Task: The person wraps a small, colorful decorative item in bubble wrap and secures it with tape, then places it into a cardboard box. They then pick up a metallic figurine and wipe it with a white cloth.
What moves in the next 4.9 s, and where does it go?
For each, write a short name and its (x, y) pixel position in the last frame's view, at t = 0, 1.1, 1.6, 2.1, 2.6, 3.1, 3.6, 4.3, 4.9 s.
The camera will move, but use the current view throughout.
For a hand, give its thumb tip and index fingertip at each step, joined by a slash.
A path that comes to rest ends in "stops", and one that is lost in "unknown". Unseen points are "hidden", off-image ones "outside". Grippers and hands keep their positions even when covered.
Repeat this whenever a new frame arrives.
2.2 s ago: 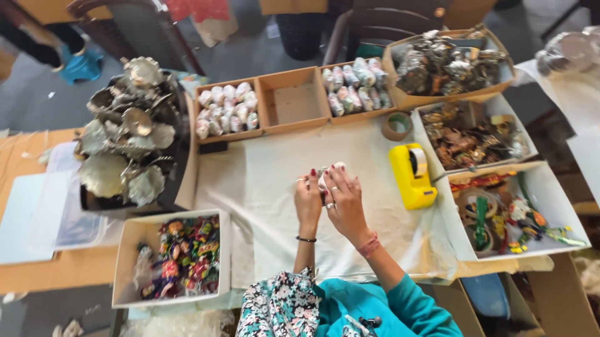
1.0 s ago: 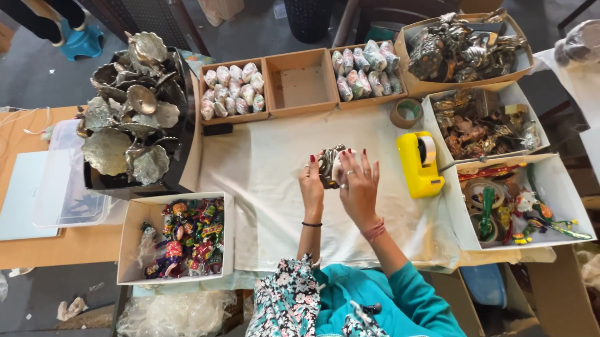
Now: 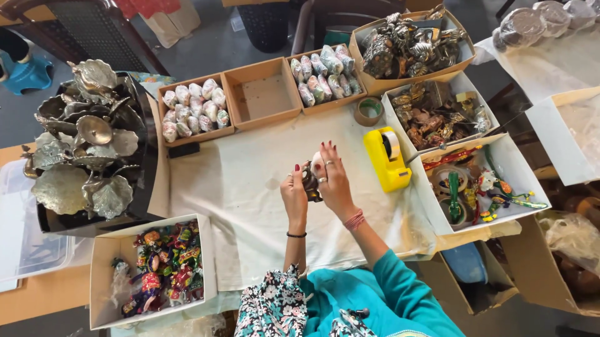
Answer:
metallic animal figurine: (311, 182) (317, 185) (314, 188) (312, 185) (311, 184) (308, 192) (309, 174) (296, 194) (301, 188)
white cloth: (318, 165) (322, 168) (318, 172) (315, 164) (309, 163) (317, 163) (305, 176) (300, 172) (297, 161)
left hand: (295, 168)/(307, 165) (302, 169)/(310, 169) (300, 170)/(308, 171) (297, 169)/(305, 173) (298, 169)/(304, 179) (296, 169)/(304, 185) (287, 170)/(296, 187) (282, 171)/(292, 186) (284, 171)/(295, 175)
right hand: (317, 172)/(320, 148) (321, 170)/(321, 150) (318, 173)/(317, 152) (319, 169)/(317, 147) (317, 169)/(317, 148) (312, 182)/(313, 167) (305, 206)/(301, 182) (310, 199)/(298, 177) (310, 176)/(301, 157)

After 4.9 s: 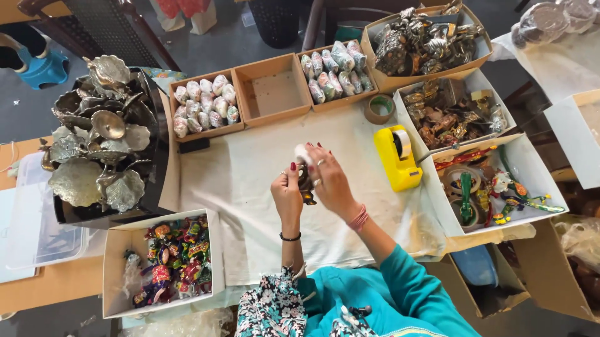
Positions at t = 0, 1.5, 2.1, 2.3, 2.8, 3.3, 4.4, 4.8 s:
metallic animal figurine: (306, 182) (317, 181) (300, 168) (305, 177) (304, 170) (308, 181) (298, 170) (301, 178)
white cloth: (303, 154) (319, 164) (308, 169) (310, 161) (316, 173) (325, 202) (308, 186) (315, 186)
left hand: (290, 164)/(300, 168) (297, 166)/(301, 170) (286, 164)/(289, 167) (289, 164)/(293, 168) (281, 166)/(286, 169) (284, 164)/(291, 168) (276, 164)/(280, 168) (281, 164)/(285, 169)
right hand: (315, 170)/(307, 150) (329, 159)/(318, 158) (312, 195)/(304, 171) (311, 176)/(310, 150) (319, 184)/(321, 166) (329, 192)/(316, 202) (314, 194)/(318, 179) (314, 191)/(318, 195)

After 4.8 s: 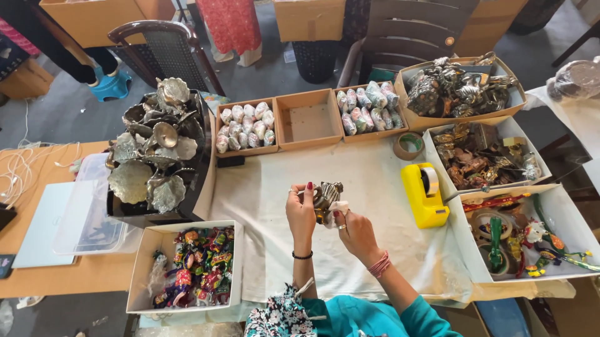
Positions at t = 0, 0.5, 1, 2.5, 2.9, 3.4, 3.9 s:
metallic animal figurine: (325, 199) (322, 202) (314, 197) (335, 193) (328, 213) (330, 214) (335, 226)
white cloth: (337, 210) (338, 225) (360, 204) (337, 194) (334, 200) (338, 188) (340, 206)
left hand: (308, 184)/(310, 189) (304, 184)/(309, 188) (291, 182)/(297, 186) (308, 181)/(316, 180) (308, 184)/(317, 182) (311, 184)/(316, 180) (331, 192)/(320, 173)
right hand: (336, 214)/(340, 219) (341, 220)/(330, 226) (358, 214)/(352, 202) (333, 214)/(326, 207) (338, 212)/(331, 202) (351, 207)/(345, 193) (341, 199)/(337, 206)

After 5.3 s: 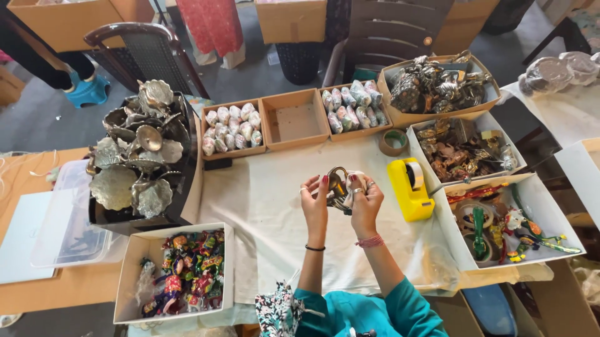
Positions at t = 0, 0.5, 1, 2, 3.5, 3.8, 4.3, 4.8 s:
metallic animal figurine: (338, 188) (336, 191) (341, 197) (333, 194) (347, 193) (327, 193) (327, 188) (322, 186)
white cloth: (354, 188) (351, 185) (354, 180) (348, 178) (342, 185) (336, 187) (354, 179) (367, 186)
left hand: (324, 180)/(319, 178) (320, 179)/(322, 187) (329, 183)/(345, 188) (319, 187)/(336, 181) (325, 190)/(340, 184) (312, 185)/(330, 180) (305, 183)/(328, 178) (300, 182)/(325, 175)
right hand: (353, 178)/(351, 175) (355, 180)/(349, 176) (364, 180)/(362, 174) (347, 196)/(342, 183) (332, 205)/(333, 182) (341, 204)/(337, 185) (366, 187)/(362, 172) (382, 188)/(377, 179)

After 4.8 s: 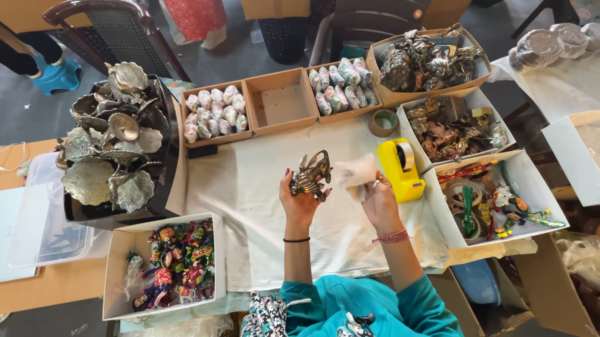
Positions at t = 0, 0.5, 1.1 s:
white cloth: (356, 174) (334, 158) (322, 164)
left hand: (288, 173)/(314, 164) (296, 173)/(316, 168) (302, 175)/(318, 164)
right hand: (372, 176)/(366, 167) (348, 169)/(349, 154) (330, 175)/(327, 164)

